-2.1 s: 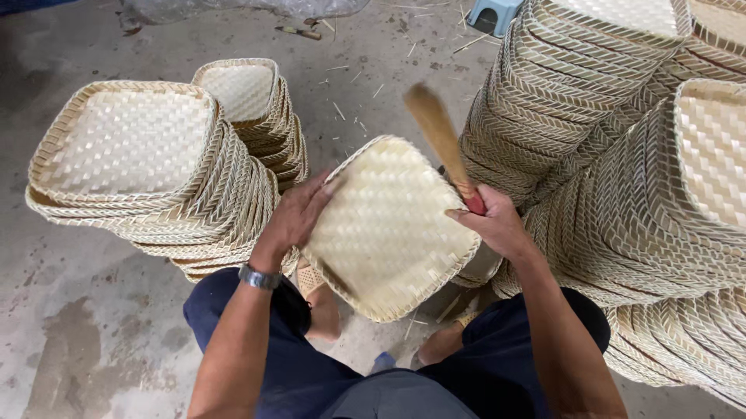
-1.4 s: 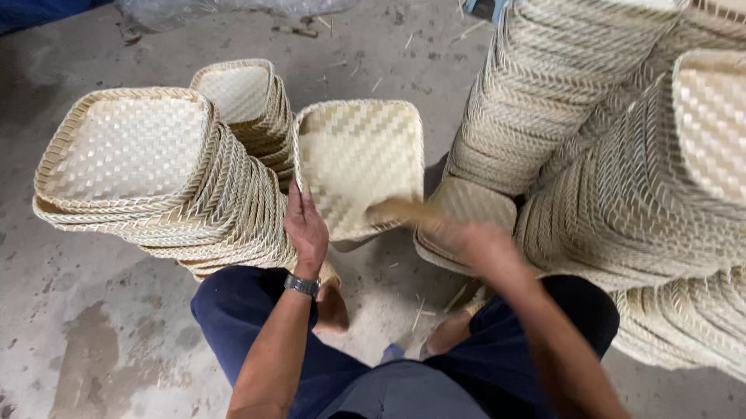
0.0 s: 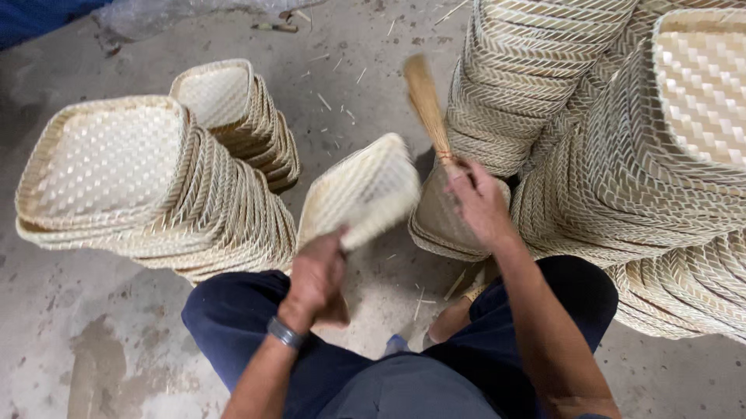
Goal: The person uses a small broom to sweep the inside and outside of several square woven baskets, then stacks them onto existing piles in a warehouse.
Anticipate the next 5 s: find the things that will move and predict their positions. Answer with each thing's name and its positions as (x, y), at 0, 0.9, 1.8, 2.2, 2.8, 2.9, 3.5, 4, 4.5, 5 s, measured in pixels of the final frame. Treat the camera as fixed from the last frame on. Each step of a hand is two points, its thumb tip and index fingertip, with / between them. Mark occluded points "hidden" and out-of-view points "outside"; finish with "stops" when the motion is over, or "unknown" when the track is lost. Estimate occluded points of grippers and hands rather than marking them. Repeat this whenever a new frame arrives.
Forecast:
small straw broom with red handle: (436, 128) (450, 145) (388, 146) (412, 174) (430, 146) (426, 144) (470, 126) (474, 130) (426, 197) (459, 176)
square woven bamboo basket: (361, 196) (365, 207) (371, 207) (333, 182) (327, 174) (332, 169) (364, 203) (373, 167) (298, 141) (315, 160)
left hand: (341, 246)/(347, 222) (325, 235)/(326, 221) (329, 195)/(336, 208) (275, 177)/(291, 190) (258, 173)/(272, 189) (261, 176)/(275, 180) (370, 247)/(364, 232) (333, 241)/(329, 220) (263, 195)/(270, 184) (265, 191)/(249, 168)
right hand: (453, 176)/(450, 165) (449, 189)/(457, 183) (425, 207)/(415, 171) (452, 221)/(435, 186) (469, 199)/(457, 165) (462, 189)/(448, 157) (453, 173)/(448, 178) (434, 180)/(446, 182) (435, 245)/(426, 235) (476, 219)/(473, 198)

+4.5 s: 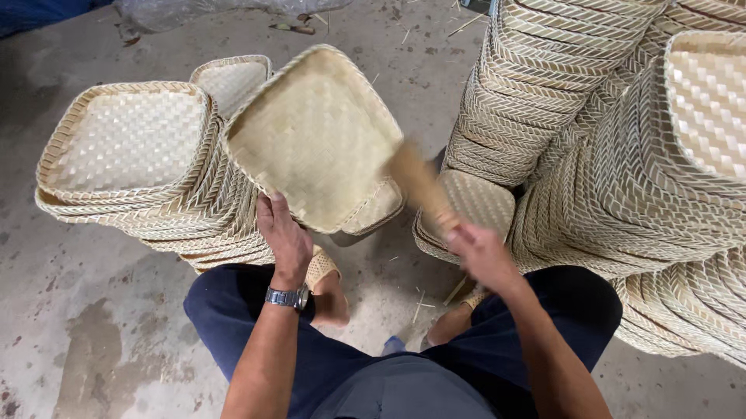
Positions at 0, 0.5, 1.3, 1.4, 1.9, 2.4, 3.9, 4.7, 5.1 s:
small straw broom with red handle: (431, 200) (464, 182) (478, 145) (486, 140) (443, 182) (412, 199) (426, 194) (422, 203) (411, 175)
square woven bamboo basket: (315, 137) (331, 155) (377, 179) (389, 182) (409, 198) (452, 211) (467, 219) stops
square woven bamboo basket: (371, 204) (371, 204) (371, 204) (371, 204) (371, 204) (371, 204) (350, 185) (352, 162) (361, 158)
left hand: (275, 190)/(282, 181) (277, 186)/(263, 164) (316, 214)/(319, 204) (330, 216)/(336, 207) (388, 244)/(384, 234) (437, 261)/(426, 250) (330, 242)/(315, 243) (313, 208)/(315, 207) (303, 199)/(304, 191)
right hand: (438, 246)/(430, 237) (479, 223)/(477, 203) (461, 197)/(467, 203) (471, 191)/(475, 192) (463, 214)/(475, 211) (443, 229)/(453, 222) (444, 223)/(449, 206) (443, 226)/(442, 208) (424, 202)/(421, 181)

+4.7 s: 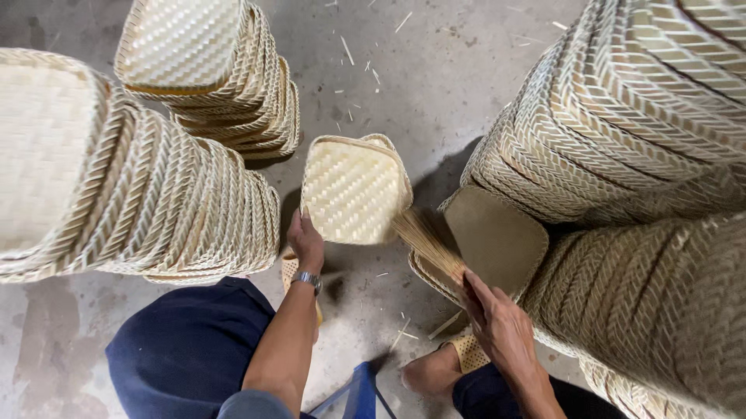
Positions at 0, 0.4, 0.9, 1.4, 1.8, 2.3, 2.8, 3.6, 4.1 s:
small straw broom with red handle: (443, 258) (435, 242) (528, 257) (522, 283) (416, 312) (474, 296) (575, 274) (545, 327) (412, 318)
square woven bamboo basket: (353, 192) (368, 207) (389, 227) (410, 313) (403, 280) (362, 230) (389, 256) (385, 252) (362, 245)
left hand: (305, 214)/(307, 209) (279, 242)/(283, 225) (286, 307)/(295, 288) (321, 338)/(345, 287) (313, 311)/(318, 270) (260, 314)/(234, 302) (271, 302)/(289, 265) (312, 364)/(321, 345) (291, 327)/(295, 297)
right hand: (466, 301)/(470, 270) (446, 285)/(448, 252) (473, 324)/(500, 316) (510, 371)/(550, 367) (484, 385)/(458, 344) (516, 341)/(515, 327) (529, 334)/(565, 346) outside/(590, 365) (443, 392)/(445, 363)

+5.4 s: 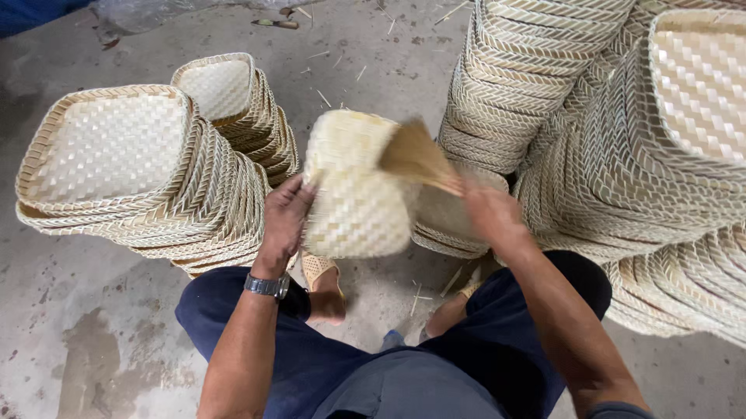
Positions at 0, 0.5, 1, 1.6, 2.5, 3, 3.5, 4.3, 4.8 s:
small straw broom with red handle: (431, 169) (367, 233) (367, 218) (459, 167) (405, 189) (402, 186) (402, 186) (405, 189) (433, 179)
square woven bamboo basket: (359, 184) (318, 146) (362, 171) (406, 193) (452, 197) (459, 203) stops
left hand: (313, 190)/(318, 177) (272, 178)/(264, 161) (316, 182)/(306, 152) (410, 227)/(416, 227) (435, 252)/(438, 241) (411, 212)/(397, 192) (404, 207)/(401, 204) (406, 210)/(403, 206) (338, 226)/(329, 230)
right hand: (467, 200)/(467, 183) (407, 262)/(394, 235) (407, 254)/(393, 227) (480, 203)/(483, 176) (428, 213)/(431, 189) (429, 211)/(431, 187) (433, 212)/(431, 188) (430, 210)/(433, 190) (449, 204)/(456, 179)

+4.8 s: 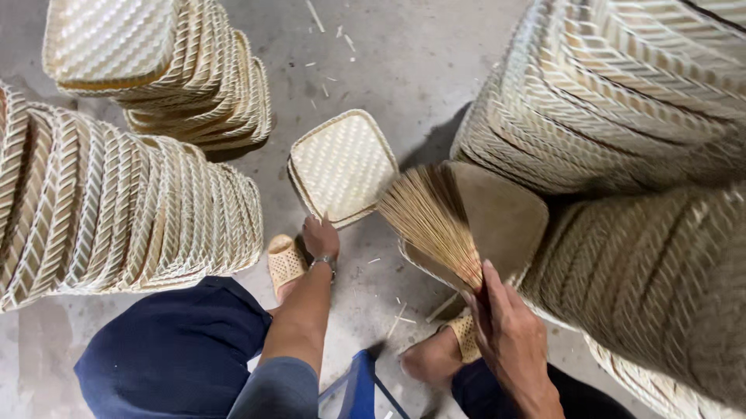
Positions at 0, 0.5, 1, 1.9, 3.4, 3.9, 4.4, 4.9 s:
small straw broom with red handle: (452, 248) (432, 263) (433, 264) (408, 298) (458, 313) (453, 213) (506, 256) (471, 267)
square woven bamboo basket: (344, 165) (345, 174) (354, 170) (345, 209) (334, 222) (294, 211) (314, 215) (342, 290)
left hand: (325, 217)/(314, 219) (320, 210)/(305, 209) (323, 199)/(309, 188) (250, 272)/(246, 250) (220, 279)/(236, 261) (157, 315)/(184, 296) (207, 304)/(220, 282) outside/(327, 413)
right hand: (469, 300)/(488, 261) (454, 308)/(464, 269) (454, 309)/(465, 269) (422, 328)/(424, 305) (479, 373)/(473, 324) (524, 301)/(507, 255) (473, 341)/(514, 328) (446, 353)/(461, 338)

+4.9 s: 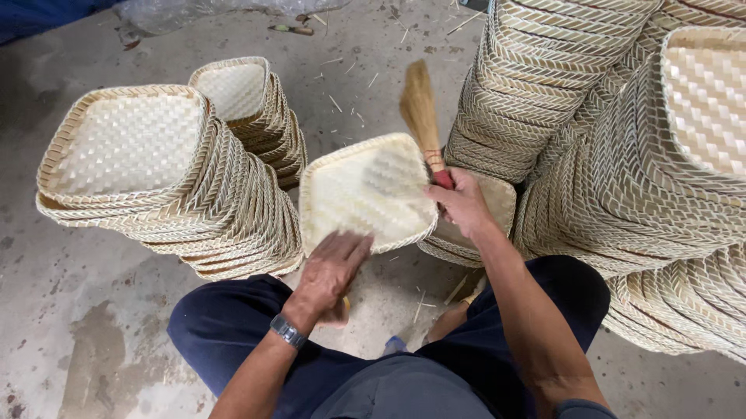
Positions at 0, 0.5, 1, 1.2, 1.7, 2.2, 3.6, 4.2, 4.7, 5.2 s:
small straw broom with red handle: (428, 134) (450, 176) (445, 132) (461, 126) (400, 139) (357, 207) (464, 146) (489, 160) (416, 200) (406, 200)
square woven bamboo basket: (368, 196) (339, 184) (351, 185) (369, 191) (372, 222) (338, 177) (376, 207) (426, 202) (394, 201) (445, 210)
left hand: (362, 266)/(368, 231) (302, 220)/(303, 202) (305, 223)/(290, 204) (317, 237)/(312, 218) (318, 196)/(328, 203) (277, 182)/(293, 184) (390, 243)/(399, 233) (357, 243)/(352, 230) (353, 232)/(351, 236) (397, 213)/(394, 212)
right hand: (426, 188)/(433, 184) (459, 195)/(456, 176) (435, 183)/(440, 184) (438, 174)/(436, 165) (421, 186)/(427, 157) (398, 245)/(385, 232) (449, 195)/(457, 204) (479, 204)/(491, 210) (442, 225)/(456, 222) (434, 227)/(445, 223)

